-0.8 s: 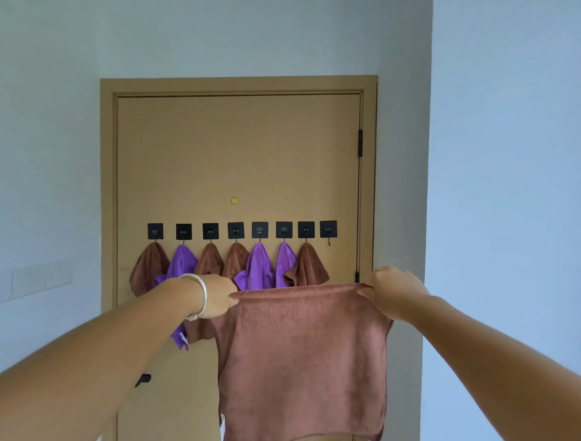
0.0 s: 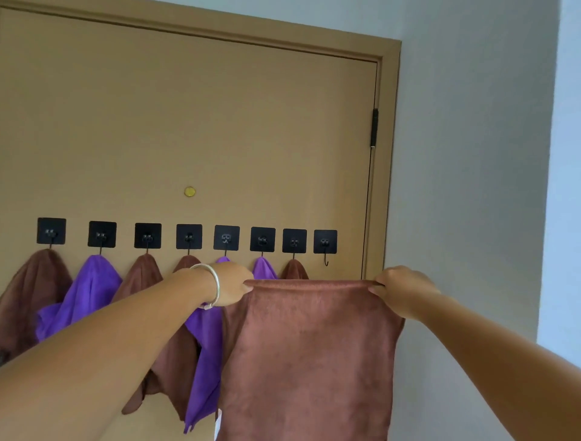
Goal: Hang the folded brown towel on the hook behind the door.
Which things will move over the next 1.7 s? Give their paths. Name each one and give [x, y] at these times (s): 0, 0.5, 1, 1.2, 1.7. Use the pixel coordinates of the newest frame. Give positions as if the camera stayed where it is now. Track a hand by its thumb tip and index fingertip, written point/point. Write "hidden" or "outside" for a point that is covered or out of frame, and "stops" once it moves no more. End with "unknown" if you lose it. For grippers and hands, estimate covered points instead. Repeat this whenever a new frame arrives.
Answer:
brown towel: [309, 359] [329, 318] [328, 290] [327, 295] [329, 307]
left hand: [250, 282]/[238, 293] [269, 262]/[289, 262] [296, 258]/[306, 245] [298, 263]/[304, 258] [310, 300]/[312, 289]
right hand: [369, 282]/[377, 292] [384, 254]/[376, 253] [352, 250]/[350, 250] [355, 263]/[347, 255] [326, 300]/[325, 304]

